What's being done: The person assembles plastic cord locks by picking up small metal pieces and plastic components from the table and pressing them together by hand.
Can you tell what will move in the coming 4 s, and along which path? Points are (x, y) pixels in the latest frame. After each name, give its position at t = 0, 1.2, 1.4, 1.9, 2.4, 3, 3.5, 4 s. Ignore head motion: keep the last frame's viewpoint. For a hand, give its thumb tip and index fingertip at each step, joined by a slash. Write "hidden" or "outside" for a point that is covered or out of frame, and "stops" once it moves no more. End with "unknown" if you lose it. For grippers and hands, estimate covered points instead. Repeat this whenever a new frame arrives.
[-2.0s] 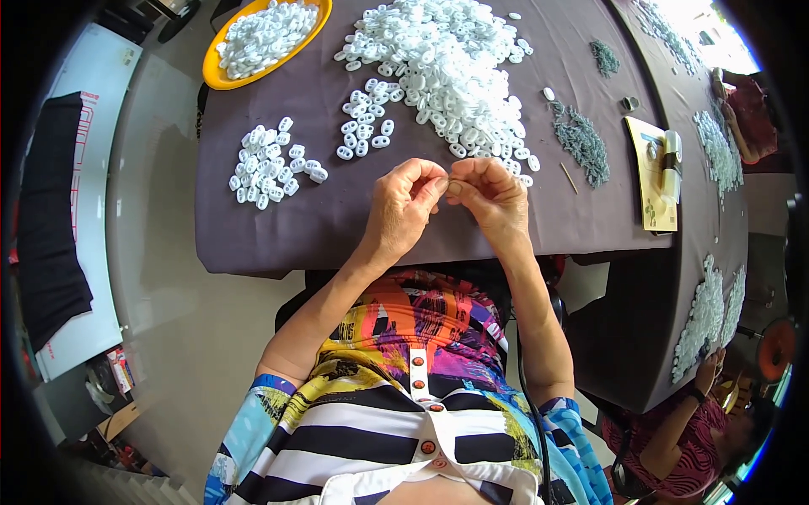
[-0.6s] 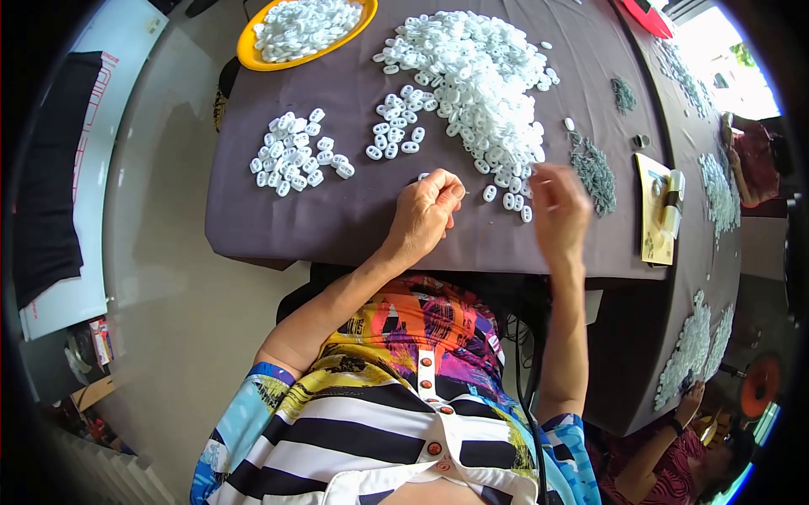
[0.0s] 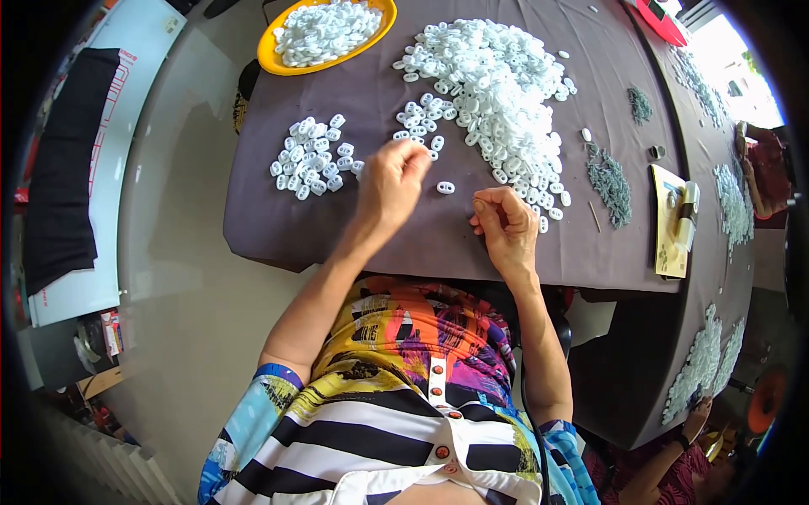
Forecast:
left hand: (429, 157)/(428, 159) (419, 141)/(418, 137) (439, 147)/(436, 146) unknown
right hand: (480, 201)/(480, 199) (474, 205)/(475, 203) (474, 205)/(473, 201) (465, 201)/(462, 199) stops

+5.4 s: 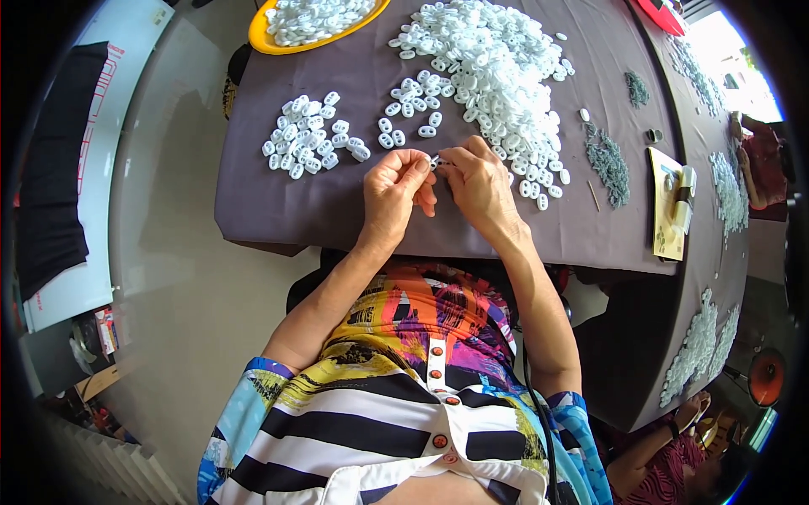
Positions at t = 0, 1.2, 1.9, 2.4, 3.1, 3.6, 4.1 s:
white oval two-hole cord lock shell: (435, 160) (457, 166) (446, 165) (451, 164) stops
left hand: (425, 159)/(430, 163) (442, 168)/(446, 174) (440, 164)/(443, 170) (442, 168)/(447, 171) stops

